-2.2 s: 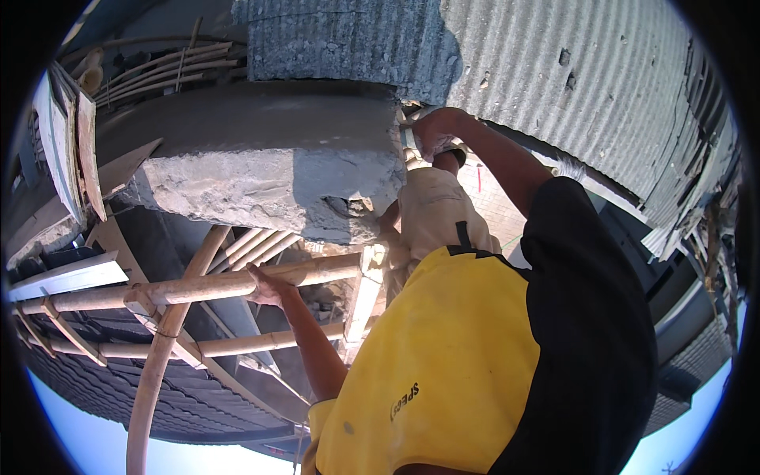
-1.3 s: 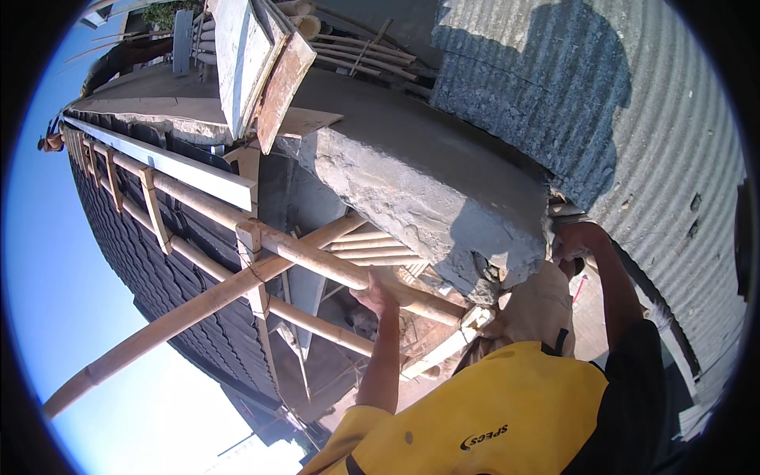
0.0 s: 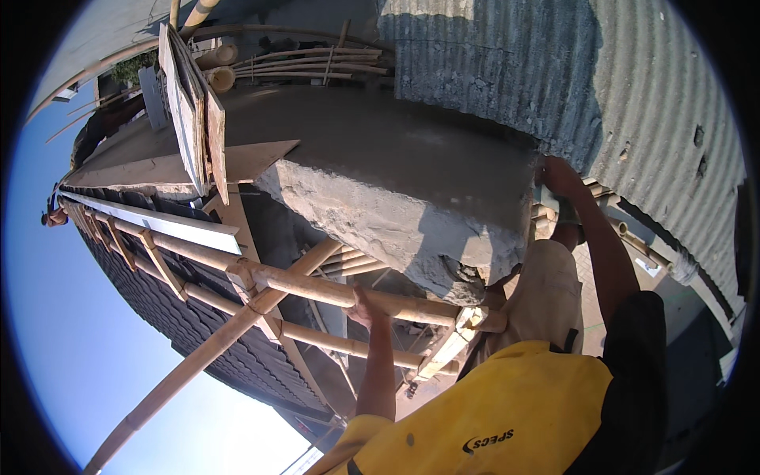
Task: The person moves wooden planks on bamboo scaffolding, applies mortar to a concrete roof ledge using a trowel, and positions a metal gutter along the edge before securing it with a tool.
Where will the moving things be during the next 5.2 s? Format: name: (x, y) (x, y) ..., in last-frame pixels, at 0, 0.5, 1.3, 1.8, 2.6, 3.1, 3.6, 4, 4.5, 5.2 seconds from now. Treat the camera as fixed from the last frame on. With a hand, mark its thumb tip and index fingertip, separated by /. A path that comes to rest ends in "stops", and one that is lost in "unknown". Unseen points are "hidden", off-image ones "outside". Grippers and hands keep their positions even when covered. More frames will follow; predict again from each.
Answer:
long silver metal gutter: (166, 223) (166, 223) (163, 251) (165, 249) (156, 240) (175, 230) (153, 228) (154, 228) (155, 250) (156, 235)
left hand: (356, 283)/(347, 293) (361, 285)/(355, 292) (285, 224)/(280, 246) (285, 226)/(284, 244) (249, 214)/(246, 243) (242, 211)/(235, 240) (238, 204)/(241, 225) (246, 201)/(252, 212) (258, 227)/(246, 227) (254, 221)/(234, 236)
right hand: (537, 168)/(542, 167) (565, 165)/(567, 151) (368, 203)/(349, 166) (369, 202)/(354, 165) (366, 207)/(351, 170) (364, 203)/(350, 166) (365, 204)/(351, 167) (366, 205)/(351, 169) (361, 216)/(345, 179) (369, 203)/(351, 165)

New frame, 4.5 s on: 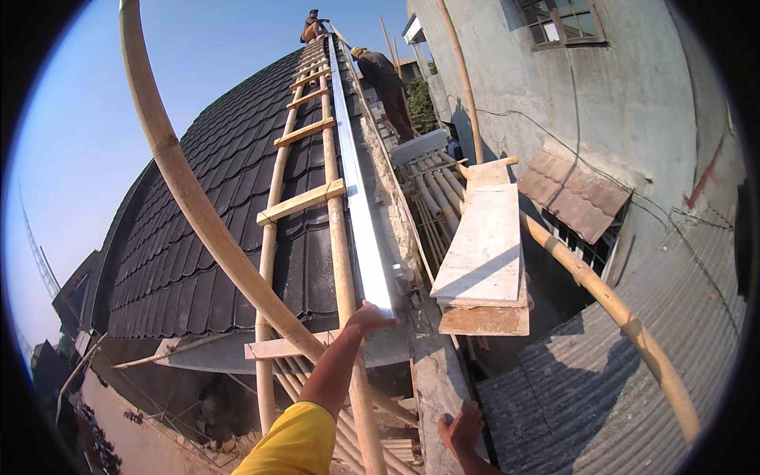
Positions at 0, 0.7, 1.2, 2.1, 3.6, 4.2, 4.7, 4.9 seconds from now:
long silver metal gutter: (355, 196) (375, 203) (375, 202) (375, 204) (374, 199) (375, 204) (384, 243) (386, 250)

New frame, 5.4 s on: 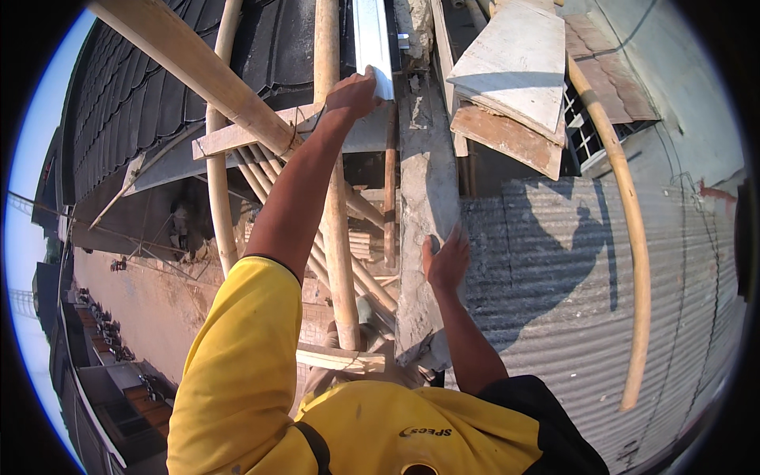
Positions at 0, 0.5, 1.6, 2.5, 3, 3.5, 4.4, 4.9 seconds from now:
long silver metal gutter: (373, 42) (376, 50) (373, 4) (380, 60) (377, 67) (374, 74) (372, 15) (374, 13)
left hand: (382, 101)/(368, 69) (387, 100)/(373, 81) (402, 84)/(405, 84) (394, 103)/(382, 88) (377, 92)/(373, 87) (379, 99)/(364, 80) stops
right hand: (430, 241)/(461, 225) (433, 240)/(463, 225) (454, 235)/(478, 223) (438, 239)/(466, 223) (433, 242)/(464, 225) (428, 243)/(461, 225) stops

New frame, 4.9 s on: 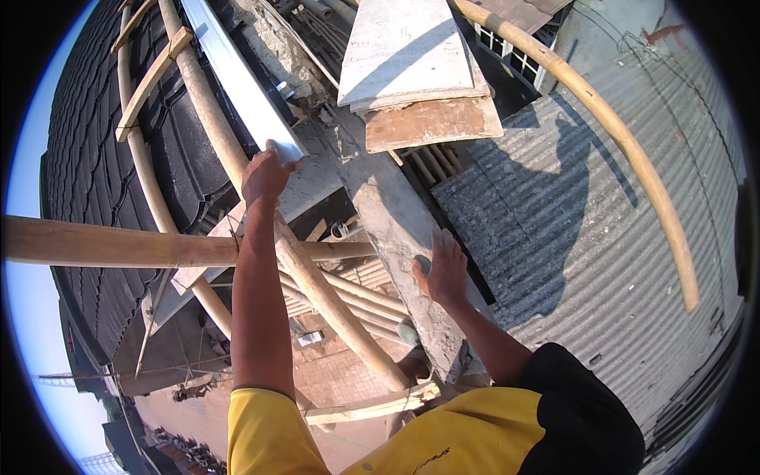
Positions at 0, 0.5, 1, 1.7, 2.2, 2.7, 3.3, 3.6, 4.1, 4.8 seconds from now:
long silver metal gutter: (242, 83) (232, 78) (235, 77) (237, 80) (215, 61) (210, 47) (213, 48) (207, 52) (252, 107) (243, 86)
left hand: (298, 164)/(274, 151) (299, 165)/(271, 149) (300, 163)/(272, 150) (294, 162)/(268, 147) (298, 170)/(271, 156) (299, 162)/(279, 151) (300, 163)/(280, 153) (296, 162)/(276, 151) (301, 160)/(277, 152) (301, 147)/(303, 142)
right hand: (418, 263)/(439, 231) (418, 262)/(438, 231) (418, 261)/(439, 231) (415, 261)/(437, 230) (415, 265)/(435, 233) (420, 261)/(442, 231) (421, 261)/(442, 231) (420, 262)/(441, 231) (422, 259)/(441, 228) (427, 246)/(447, 219)

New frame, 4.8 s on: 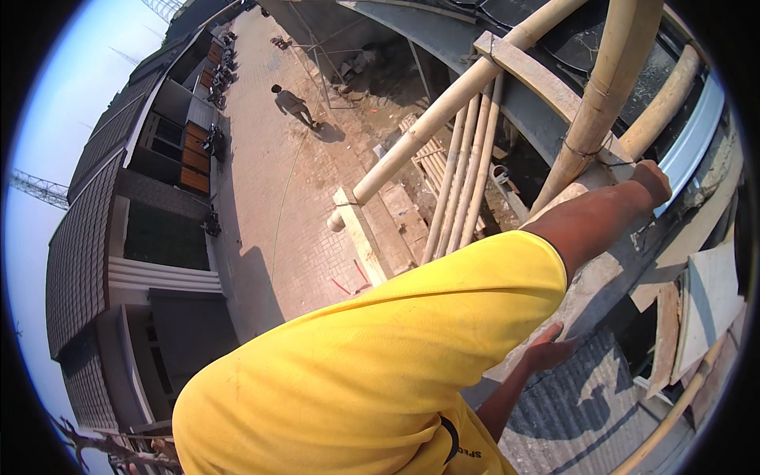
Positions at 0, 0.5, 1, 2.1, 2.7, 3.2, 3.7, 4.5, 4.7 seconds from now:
long silver metal gutter: (696, 140) (691, 135) (690, 135) (694, 130) (696, 124) hidden hidden (688, 139) (677, 152)
left hand: (649, 198)/(650, 196) (654, 197)/(657, 199) (660, 198)/(660, 200) (654, 195)/(654, 192) (648, 192)/(649, 187) (641, 201)/(646, 175) (637, 200)/(643, 174) (639, 199)/(645, 171) (641, 199)/(647, 169)
right hand: (559, 321)/(580, 335) (561, 327)/(580, 338) (563, 329)/(582, 340) (560, 326)/(581, 337) (557, 324)/(578, 337) (545, 320)/(573, 336) (544, 318)/(571, 334) (548, 320)/(575, 335) (550, 321)/(576, 335)

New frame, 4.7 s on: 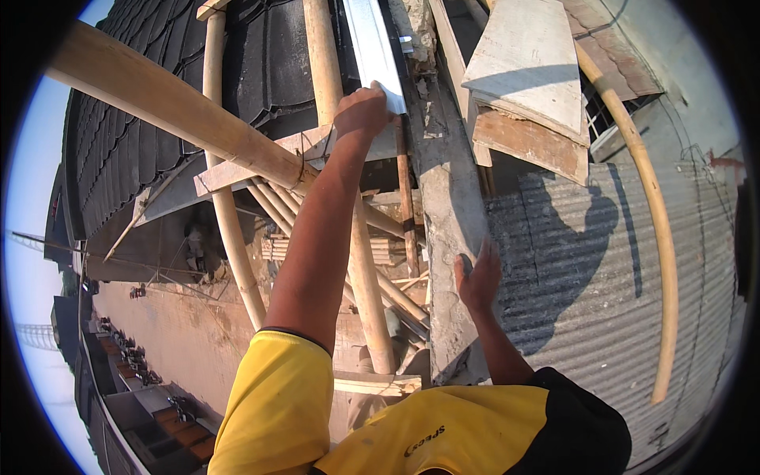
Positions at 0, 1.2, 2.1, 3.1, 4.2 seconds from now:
long silver metal gutter: (372, 50) (377, 67) (361, 61) (343, 16) (369, 8)
left hand: (393, 116)/(372, 93) (398, 114)/(376, 97) (362, 99)/(354, 76) (309, 69)/(333, 72) (354, 87)/(335, 62)
right hand: (460, 259)/(489, 239) (461, 259)/(490, 238) (511, 308)/(508, 303) (479, 378)/(480, 378) (481, 353)/(479, 357)

